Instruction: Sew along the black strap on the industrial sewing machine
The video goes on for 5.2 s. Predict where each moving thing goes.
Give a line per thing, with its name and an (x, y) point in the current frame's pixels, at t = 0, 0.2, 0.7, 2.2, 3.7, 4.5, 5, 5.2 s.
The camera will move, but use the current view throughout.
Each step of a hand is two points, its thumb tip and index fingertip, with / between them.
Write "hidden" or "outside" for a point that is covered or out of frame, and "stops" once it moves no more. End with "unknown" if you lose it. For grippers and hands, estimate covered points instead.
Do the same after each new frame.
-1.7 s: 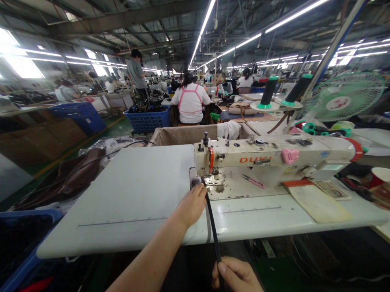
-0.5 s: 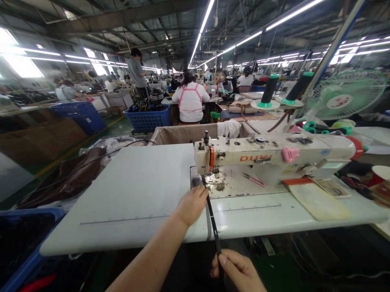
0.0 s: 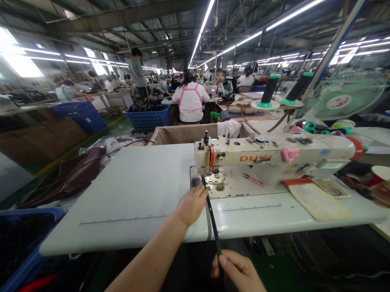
right hand: (218, 254)/(213, 270) (218, 255)/(212, 270) (217, 255)/(214, 274) (219, 266)/(213, 271) outside (323, 277)/(327, 272) (266, 265)/(267, 263) (266, 268)/(266, 264)

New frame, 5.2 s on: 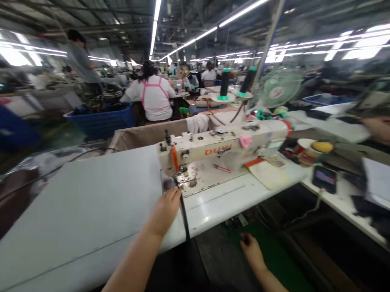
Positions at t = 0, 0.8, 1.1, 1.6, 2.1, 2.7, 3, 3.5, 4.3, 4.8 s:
right hand: (241, 240)/(241, 236) (186, 275)/(182, 257) (191, 262)/(190, 268) (194, 258)/(197, 274) (195, 261)/(198, 280) (194, 247)/(192, 252) (193, 250)/(193, 263) (196, 253)/(195, 272) (194, 254)/(197, 275) (194, 263)/(196, 276)

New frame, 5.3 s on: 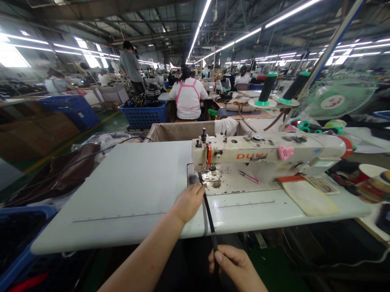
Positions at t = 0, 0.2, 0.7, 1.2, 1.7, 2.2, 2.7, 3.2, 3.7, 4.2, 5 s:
right hand: (213, 250)/(209, 263) (214, 252)/(210, 267) (215, 253)/(212, 272) (215, 254)/(213, 272) (214, 255)/(212, 274) (212, 250)/(211, 255) (210, 224)/(206, 223) (209, 239)/(206, 248) (213, 245)/(210, 261) (213, 247)/(210, 262) (215, 246)/(209, 251)

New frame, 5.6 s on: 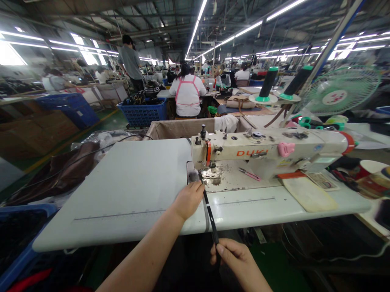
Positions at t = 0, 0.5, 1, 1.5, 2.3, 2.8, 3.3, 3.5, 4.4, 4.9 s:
right hand: (216, 243)/(211, 256) (215, 243)/(213, 263) (214, 247)/(211, 264) (213, 250)/(212, 267) (215, 241)/(210, 254) (214, 244)/(211, 261) (214, 246)/(211, 263) (214, 247)/(211, 264) (214, 245)/(207, 252) (214, 244)/(210, 259)

